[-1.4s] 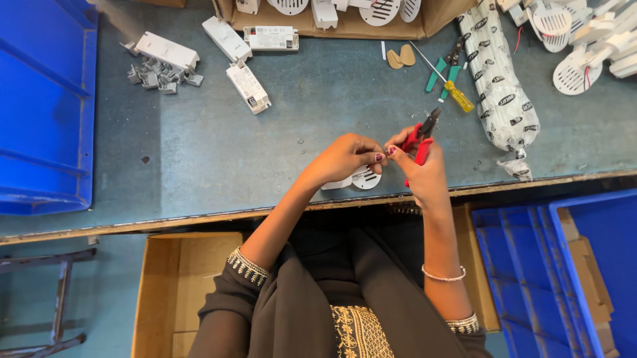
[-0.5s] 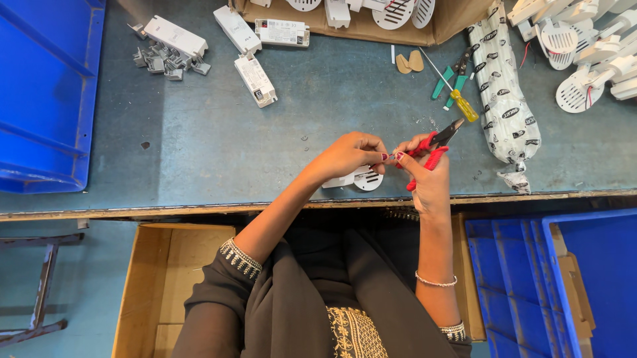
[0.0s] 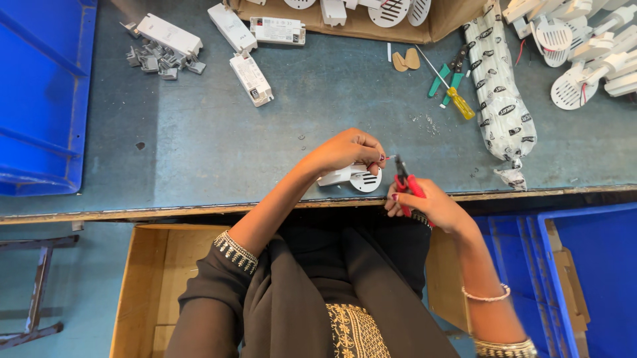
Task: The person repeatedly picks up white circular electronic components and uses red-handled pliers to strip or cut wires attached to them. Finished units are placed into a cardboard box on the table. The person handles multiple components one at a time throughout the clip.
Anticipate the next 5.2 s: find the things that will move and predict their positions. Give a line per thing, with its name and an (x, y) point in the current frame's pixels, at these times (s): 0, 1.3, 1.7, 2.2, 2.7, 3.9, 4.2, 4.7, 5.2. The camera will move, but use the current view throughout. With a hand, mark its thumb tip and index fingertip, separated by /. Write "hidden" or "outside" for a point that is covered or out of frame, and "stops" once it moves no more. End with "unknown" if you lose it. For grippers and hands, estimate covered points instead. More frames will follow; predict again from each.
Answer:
red-handled pliers: (406, 182) (409, 181) (479, 159) (634, 124) (607, 98) (408, 126) (420, 136) (431, 158) (438, 164)
white circular component with wires: (356, 178) (356, 178) (371, 121) outside outside outside outside hidden hidden
white circular component with wires: hidden hidden hidden (608, 83) (579, 92) (354, 155) (362, 165) stops
left hand: (381, 157)/(381, 168) (380, 159)/(379, 169) (371, 102)/(378, 103) outside outside (365, 136)/(367, 131) (380, 151)/(382, 151) (386, 178)/(388, 173) (387, 171)/(390, 169)
right hand: (395, 196)/(391, 197) (400, 191)/(412, 203) (457, 160)/(453, 155) (602, 121)/(602, 126) (595, 99)/(607, 94) (382, 136)/(384, 127) (396, 148)/(396, 134) (405, 164)/(409, 153) (406, 166)/(413, 155)

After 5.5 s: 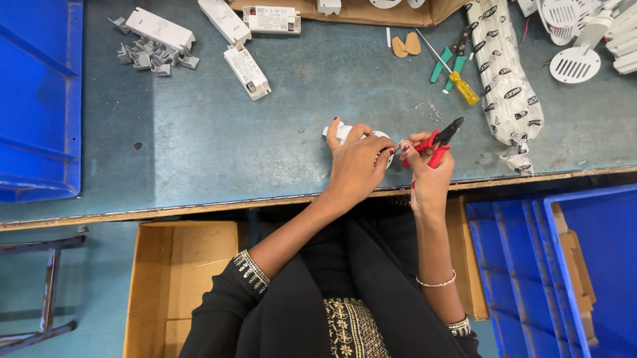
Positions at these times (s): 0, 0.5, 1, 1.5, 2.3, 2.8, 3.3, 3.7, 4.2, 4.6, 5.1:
red-handled pliers: (436, 144) (434, 145) (432, 145) (442, 162) (440, 167) (440, 167) (437, 172) (436, 171) (432, 168) (432, 162) (430, 161)
left hand: (391, 152)/(392, 150) (389, 154)/(394, 152) (390, 154)/(391, 155) (389, 163)/(388, 165) (389, 163)/(389, 163) (389, 162)/(390, 163) (390, 160)/(391, 160) (390, 160)/(391, 161) (391, 162)/(390, 162) (389, 169)/(388, 166) (387, 164)/(386, 166)
right hand: (406, 145)/(413, 137) (403, 149)/(410, 139) (403, 149)/(408, 140) (415, 167)/(416, 158) (411, 171)/(414, 160) (411, 171)/(413, 160) (415, 175)/(415, 163) (413, 175)/(416, 164) (402, 168)/(409, 158) (401, 163)/(410, 154) (403, 163)/(408, 156)

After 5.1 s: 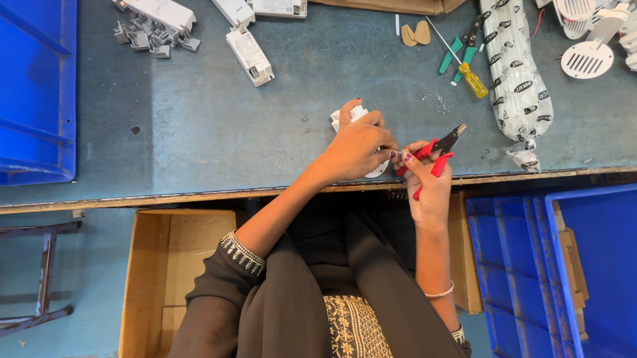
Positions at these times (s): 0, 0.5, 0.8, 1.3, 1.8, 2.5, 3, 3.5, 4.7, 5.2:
red-handled pliers: (436, 154) (431, 154) (429, 154) (428, 154) (427, 155) (422, 157) (420, 157) (422, 158) (410, 182) (411, 182)
right hand: (408, 155)/(414, 148) (410, 157)/(413, 147) (409, 157)/(410, 148) (410, 158)/(410, 148) (408, 160)/(411, 149) (408, 160)/(406, 149) (406, 160)/(406, 151) (408, 160)/(406, 150) (397, 188)/(392, 195) (395, 186)/(403, 202)

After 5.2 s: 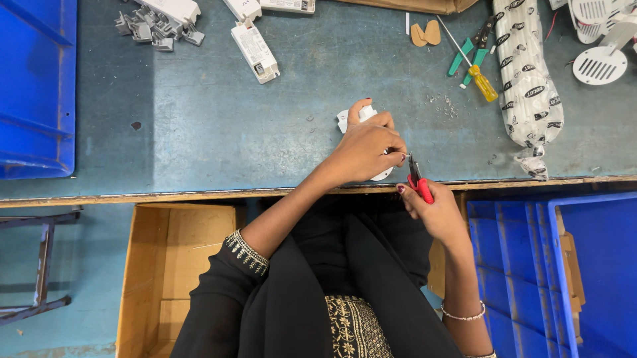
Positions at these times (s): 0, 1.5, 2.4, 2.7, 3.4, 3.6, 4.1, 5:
red-handled pliers: (418, 183) (491, 135) outside outside outside outside outside (635, 72)
white circular component with wires: (368, 144) outside stops
white circular component with wires: hidden hidden outside outside outside outside outside (629, 67)
right hand: (401, 187)/(408, 203) (473, 129)/(470, 124) outside outside (634, 69)/outside (632, 78)/outside (625, 86)/outside (605, 100)/outside

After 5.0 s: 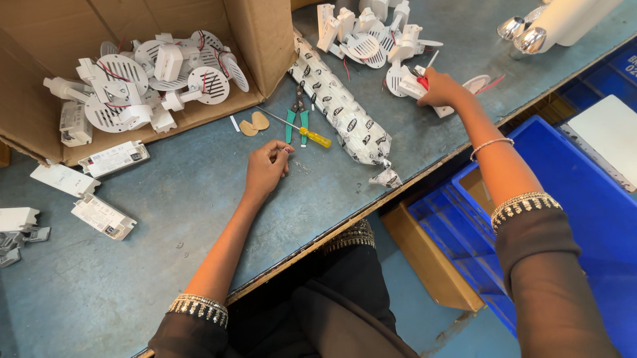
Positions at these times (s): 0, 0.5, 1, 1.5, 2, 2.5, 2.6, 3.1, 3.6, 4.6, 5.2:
red-handled pliers: (422, 80) (433, 82) (411, 86) (429, 92) (434, 93) (432, 116) (388, 147) (235, 250) (335, 233) (295, 235) (291, 236)
white circular component with wires: (466, 92) (466, 92) (466, 92) (440, 90) (453, 85) (412, 128) (329, 174) (86, 318) (158, 271) (173, 285) (182, 279)
white circular component with wires: (418, 78) (415, 70) (395, 89) (392, 91) (394, 84) (246, 196) (202, 235) (124, 262) stops
left hand: (286, 151)/(291, 152) (287, 150)/(292, 152) (288, 153)/(293, 155) (293, 140)/(298, 139) (409, 96)/(392, 89) (239, 212)/(240, 195) (192, 251)/(192, 235) (97, 261)/(92, 247) (277, 249)/(254, 217) (257, 258)/(255, 256) (261, 254)/(265, 252)
right hand: (420, 104)/(428, 77) (427, 96)/(432, 75) (415, 95)/(411, 80) (426, 107)/(434, 87) (425, 109)/(438, 90) (410, 131)/(425, 114) (370, 162)/(380, 143) (216, 256)/(218, 238) (325, 236)/(316, 226) (278, 245)/(277, 246) (271, 247)/(272, 245)

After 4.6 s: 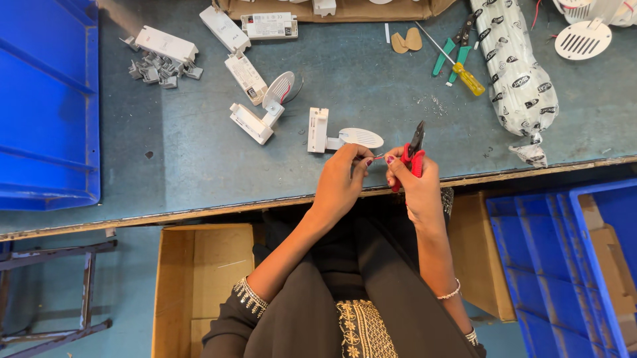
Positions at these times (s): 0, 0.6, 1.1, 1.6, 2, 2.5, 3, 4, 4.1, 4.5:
red-handled pliers: (412, 156) (409, 155) (410, 156) (397, 191) (388, 192) (392, 193) (419, 182) (396, 171) (390, 170) (389, 154)
white circular component with wires: (343, 137) (344, 140) (345, 143) (340, 141) (341, 143) (343, 142) (355, 131) (373, 66) stops
white circular component with wires: (266, 109) (266, 109) (266, 109) (266, 109) (266, 109) (266, 109) (266, 109) (290, 123) (310, 141) (323, 150)
left hand: (370, 161)/(368, 158) (370, 159)/(372, 159) (373, 164)/(374, 163) (365, 169)/(365, 169) (361, 174)/(362, 174) (362, 173)/(364, 174) (381, 142)/(379, 144) (317, 131)/(322, 126) (334, 152)/(337, 145) (353, 163)/(357, 154)
right hand: (391, 158)/(388, 159) (386, 157)/(385, 156) (386, 156)/(385, 155) (385, 199)/(379, 201) (378, 201)/(373, 206) (378, 201)/(381, 210) (401, 184)/(402, 194) (382, 173)/(377, 177) (376, 171)/(370, 175) (369, 152)/(365, 154)

